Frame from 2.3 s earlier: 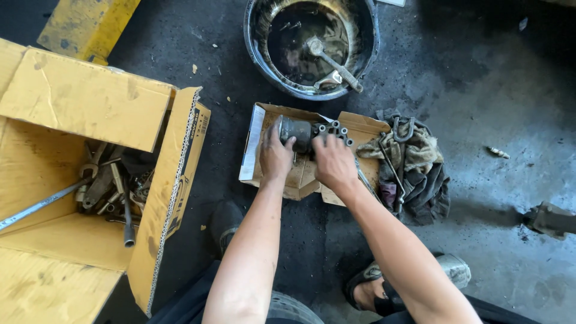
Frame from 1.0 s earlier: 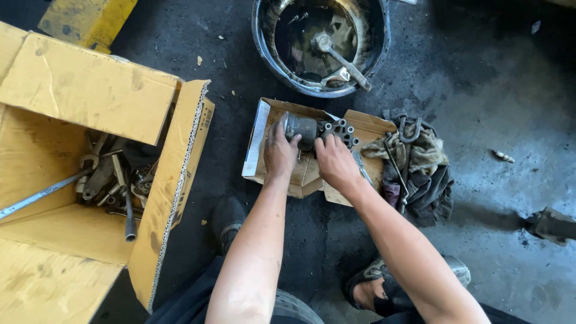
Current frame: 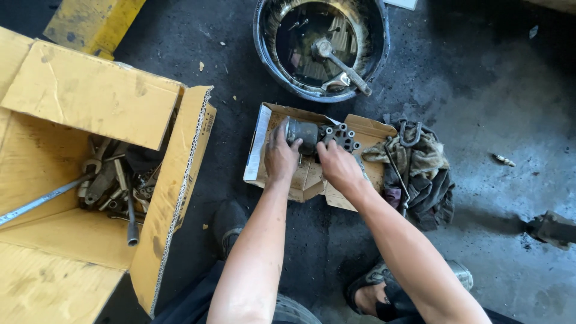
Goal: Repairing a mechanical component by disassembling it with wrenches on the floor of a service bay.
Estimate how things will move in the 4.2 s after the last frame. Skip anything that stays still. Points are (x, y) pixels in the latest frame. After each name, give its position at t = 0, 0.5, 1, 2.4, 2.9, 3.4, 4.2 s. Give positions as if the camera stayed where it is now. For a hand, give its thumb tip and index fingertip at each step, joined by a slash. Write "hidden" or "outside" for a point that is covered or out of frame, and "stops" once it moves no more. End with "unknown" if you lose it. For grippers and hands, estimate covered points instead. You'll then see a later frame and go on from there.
left hand: (300, 141)/(287, 120) (300, 140)/(287, 119) (301, 141)/(287, 119) (300, 142)/(286, 121) (309, 160)/(317, 130) (307, 158)/(315, 133) (301, 128)/(279, 116)
right hand: (327, 159)/(324, 152) (327, 164)/(324, 149) (327, 164)/(326, 147) (342, 128)/(353, 123) (327, 162)/(333, 127) (325, 158)/(328, 127) (336, 168)/(349, 122)

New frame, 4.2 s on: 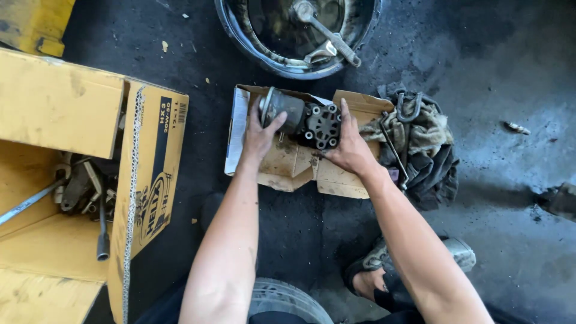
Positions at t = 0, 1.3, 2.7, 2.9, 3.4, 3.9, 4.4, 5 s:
left hand: (286, 110)/(262, 95) (312, 108)/(303, 82) (329, 86)/(306, 76) (329, 81)/(311, 74) (327, 90)/(309, 72) (310, 83)/(300, 84) (317, 101)/(306, 81) (325, 109)/(310, 69)
right hand: (329, 153)/(343, 99) (317, 158)/(344, 123) (333, 152)/(326, 143) (334, 151)/(324, 143) (341, 142)/(325, 146) (354, 139)/(324, 147) (349, 144)/(329, 141) (402, 151)/(405, 149)

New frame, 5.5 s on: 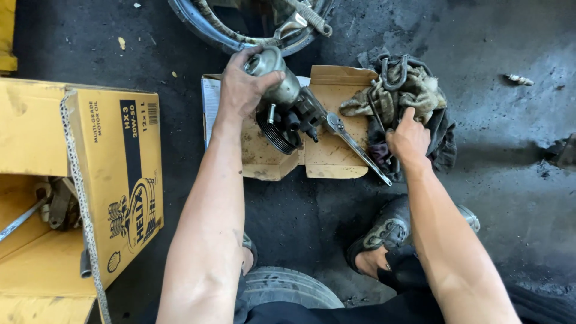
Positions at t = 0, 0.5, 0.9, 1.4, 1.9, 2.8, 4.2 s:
power steering pump with metal reservoir and pulley: (284, 103) (289, 98) (293, 97) (297, 98) (299, 99) (289, 111) (266, 122)
forked steel ball joint separator: (396, 108) (396, 107) (344, 138) (346, 138) (345, 141) (352, 144) (375, 114)
left hand: (282, 77)/(263, 47) (287, 69)/(274, 43) (294, 70)/(282, 42) (298, 73)/(289, 42) (303, 79)/(291, 45) (287, 92)/(282, 60) (254, 111)/(243, 79)
right hand: (393, 131)/(410, 118) (397, 139)/(403, 122) (350, 162)/(353, 151) (356, 166)/(360, 158) (349, 163)/(354, 163) (356, 164)/(357, 167) (290, 138)/(291, 106)

